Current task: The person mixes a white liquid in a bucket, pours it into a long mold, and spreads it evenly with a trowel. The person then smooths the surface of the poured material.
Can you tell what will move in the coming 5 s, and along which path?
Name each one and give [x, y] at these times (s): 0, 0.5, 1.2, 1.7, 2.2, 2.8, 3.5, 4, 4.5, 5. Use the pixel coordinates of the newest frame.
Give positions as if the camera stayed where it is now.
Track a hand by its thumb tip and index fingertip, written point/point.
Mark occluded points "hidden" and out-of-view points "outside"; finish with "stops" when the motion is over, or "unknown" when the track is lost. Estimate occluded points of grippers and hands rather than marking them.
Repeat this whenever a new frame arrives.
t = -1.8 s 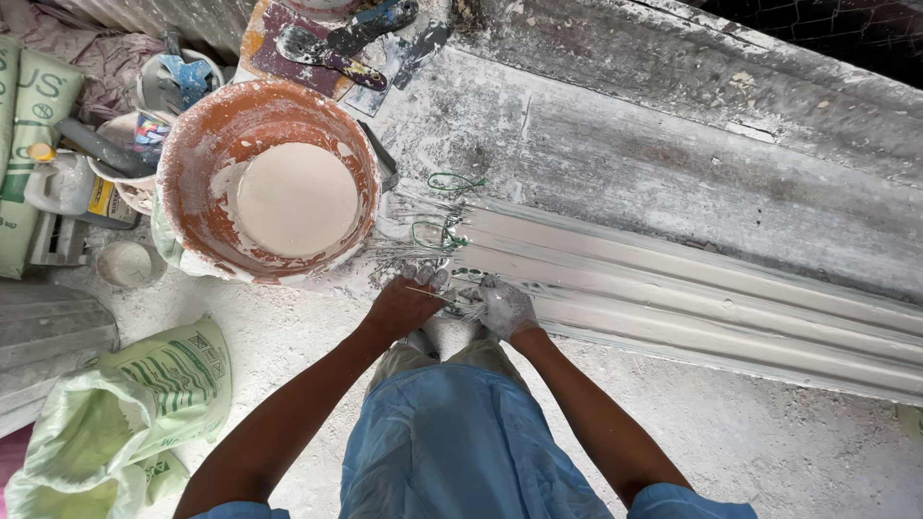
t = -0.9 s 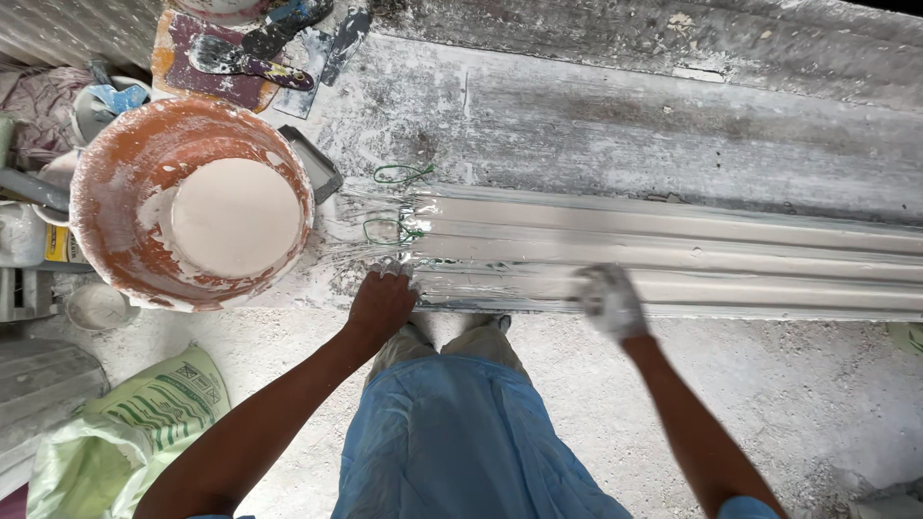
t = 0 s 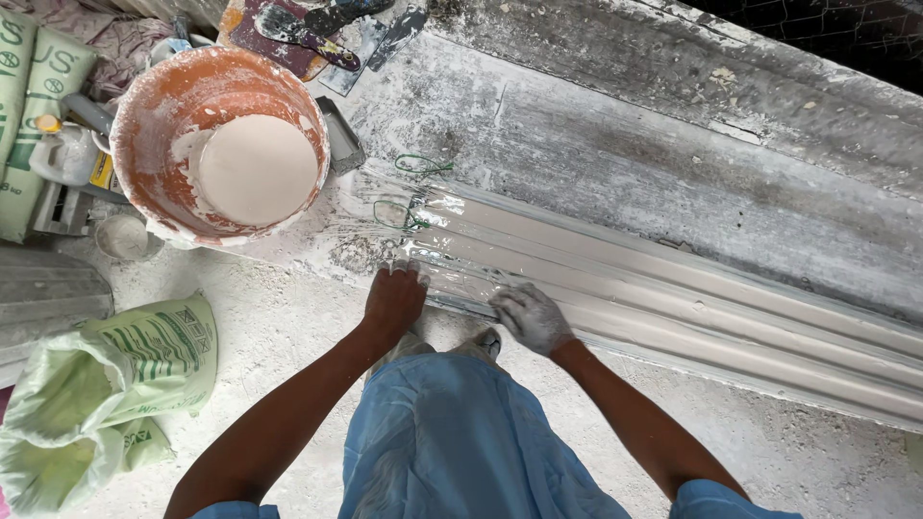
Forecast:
green string loop: [397, 215] [397, 215] [397, 215] [397, 215] [397, 215] [397, 215] [405, 206] [389, 210] [386, 225] [418, 227]
left hand: [416, 293]/[414, 291] [447, 296]/[451, 285] [426, 282]/[421, 284] [445, 292]/[451, 281] [457, 289]/[462, 279] [430, 287]/[432, 274] [378, 210]/[377, 192] [376, 224]/[373, 198] [374, 237]/[371, 212] [390, 232]/[391, 209]
right hand: [503, 314]/[498, 300] [583, 309]/[582, 298] [488, 301]/[482, 288] [473, 292]/[481, 278] [529, 303]/[526, 294] [553, 312]/[540, 290] [430, 227]/[428, 214] [415, 220]/[413, 211] [408, 245]/[415, 226] [449, 223]/[446, 220]

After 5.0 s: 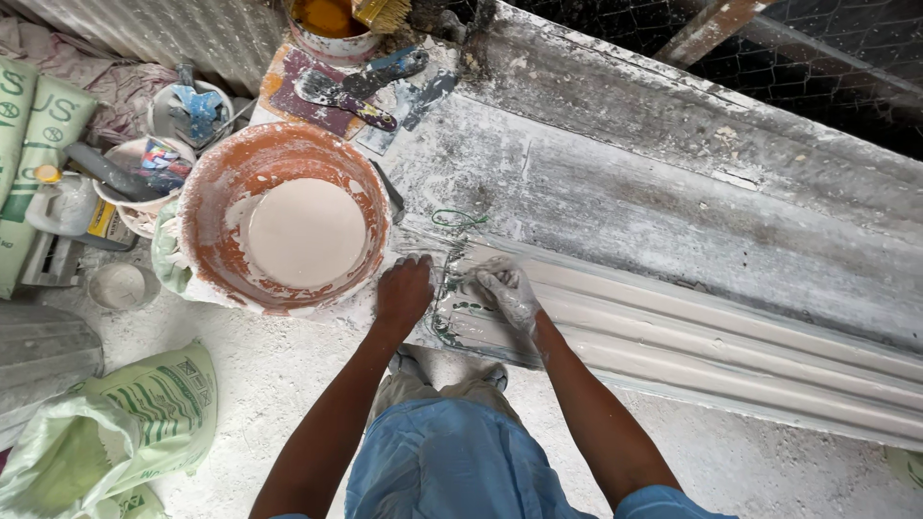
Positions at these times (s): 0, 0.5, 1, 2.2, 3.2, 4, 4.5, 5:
green string loop: [457, 218] [457, 218] [457, 218] [457, 218] [457, 218] [457, 218] [457, 218] [483, 217]
left hand: [423, 284]/[424, 260] [425, 284]/[431, 269] [441, 297]/[450, 295] [459, 295]/[454, 297] [465, 293]/[457, 296] [466, 297]/[460, 297] [469, 297]/[465, 298] [467, 225]/[468, 213]
right hand: [481, 275]/[477, 272] [476, 304]/[483, 291] [476, 307]/[481, 292] [524, 311]/[525, 308] [513, 318]/[491, 292] [547, 330]/[534, 304] [552, 323]/[543, 306] [561, 322]/[555, 307]

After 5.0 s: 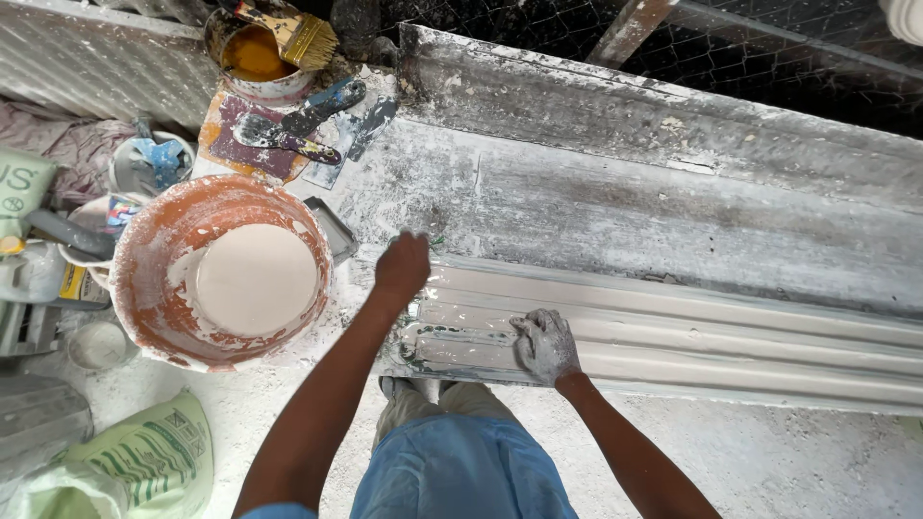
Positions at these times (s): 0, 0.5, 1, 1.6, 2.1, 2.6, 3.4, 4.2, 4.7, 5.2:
green string loop: [431, 244] [418, 248] [401, 253] [393, 270] [386, 271] [402, 278] hidden hidden hidden hidden
left hand: [418, 253]/[419, 240] [390, 239]/[391, 229] [379, 275]/[382, 242] [382, 276]/[374, 253] [370, 280]/[354, 252] [378, 266]/[370, 265] [402, 290]/[393, 292] [414, 283]/[407, 291] [413, 281]/[411, 285] [409, 288]/[407, 292]
right hand: [524, 340]/[517, 325] [519, 311]/[508, 298] [421, 242]/[429, 226] [405, 289]/[400, 255] [388, 266]/[393, 271] [435, 290]/[430, 280] [438, 294]/[440, 280] [485, 300]/[470, 293] [461, 301]/[450, 287] [445, 295]/[441, 285]

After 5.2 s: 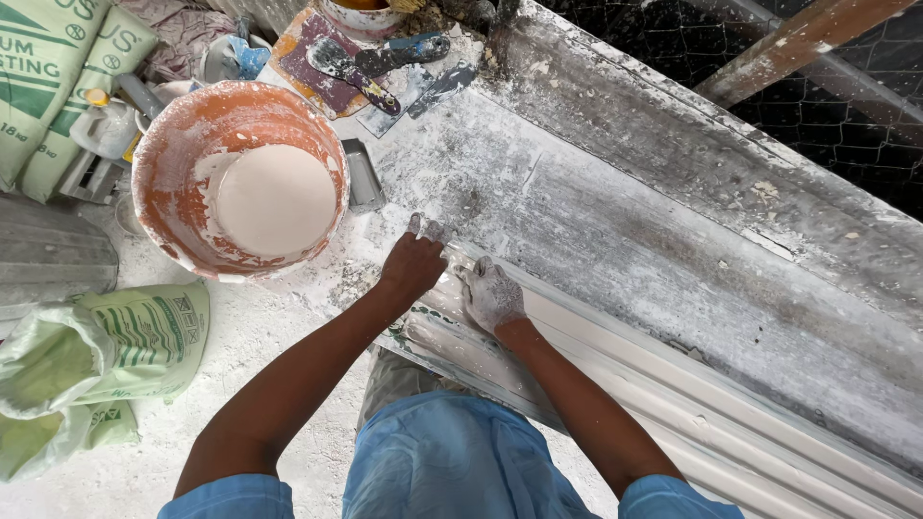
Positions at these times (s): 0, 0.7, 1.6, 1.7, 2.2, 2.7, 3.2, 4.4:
left hand: [434, 268]/[431, 272] [440, 264]/[438, 267] [389, 311]/[398, 302] [400, 320]/[411, 309] [411, 322]/[414, 313] [400, 348]/[406, 343] [407, 357]/[405, 358] [352, 378]/[366, 348]
right hand: [466, 288]/[466, 276] [470, 291]/[467, 274] [450, 316]/[442, 294] [448, 324]/[441, 305] [452, 328]/[443, 304] [439, 369]/[437, 361] [435, 374]/[428, 344] [509, 372]/[512, 368]

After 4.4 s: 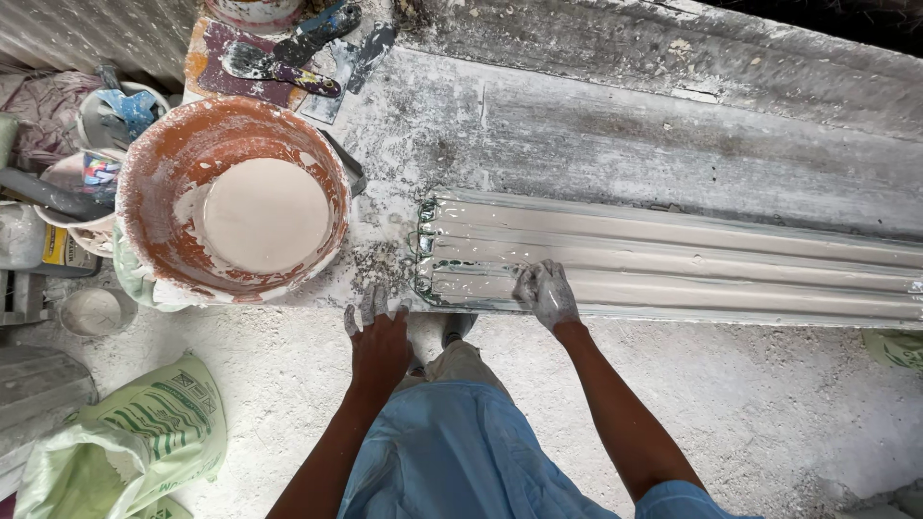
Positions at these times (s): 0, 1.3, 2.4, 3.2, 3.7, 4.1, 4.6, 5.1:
orange plastic basin: [232, 199] [232, 199] [232, 199] [232, 199] [212, 239] [232, 222] [190, 271] [180, 273]
left hand: [400, 338]/[401, 307] [420, 332]/[423, 301] [425, 330]/[427, 299] [314, 360]/[297, 331] [174, 340]/[135, 330] [164, 294]/[153, 292] [130, 357]/[95, 352] [83, 328]/[29, 321]
right hand: [530, 279]/[531, 276] [551, 293]/[560, 287] [573, 303]/[564, 292] [438, 225]/[426, 215] [217, 272]/[212, 230] [249, 270]/[255, 262] [206, 293]/[209, 268] [246, 303]/[250, 301]

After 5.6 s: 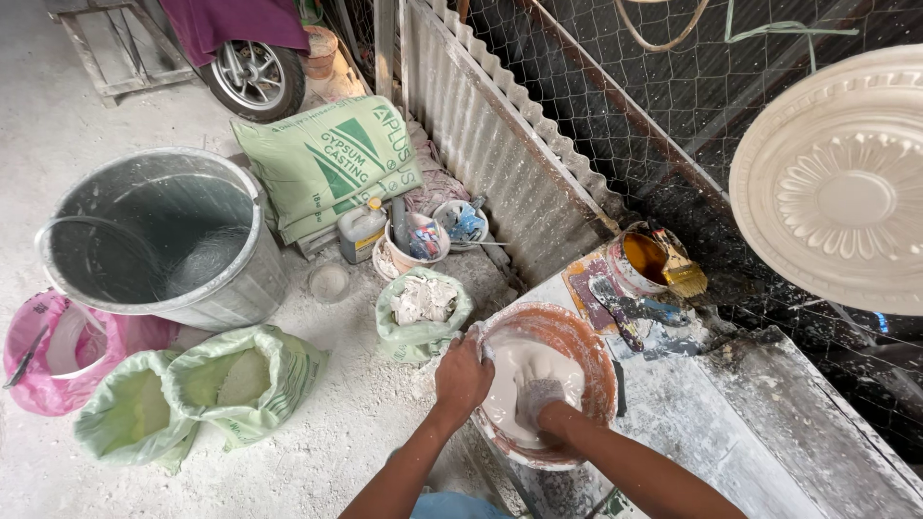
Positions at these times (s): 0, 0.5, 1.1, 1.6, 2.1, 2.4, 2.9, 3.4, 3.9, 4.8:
right hand: [520, 405]/[519, 367] [506, 400]/[511, 395] [501, 407]/[504, 403] [510, 423]/[513, 422] [492, 397]/[496, 393] [496, 423]/[495, 409] [508, 418]/[519, 386] [492, 381]/[505, 363] [514, 415]/[519, 401] [501, 381]/[508, 383]

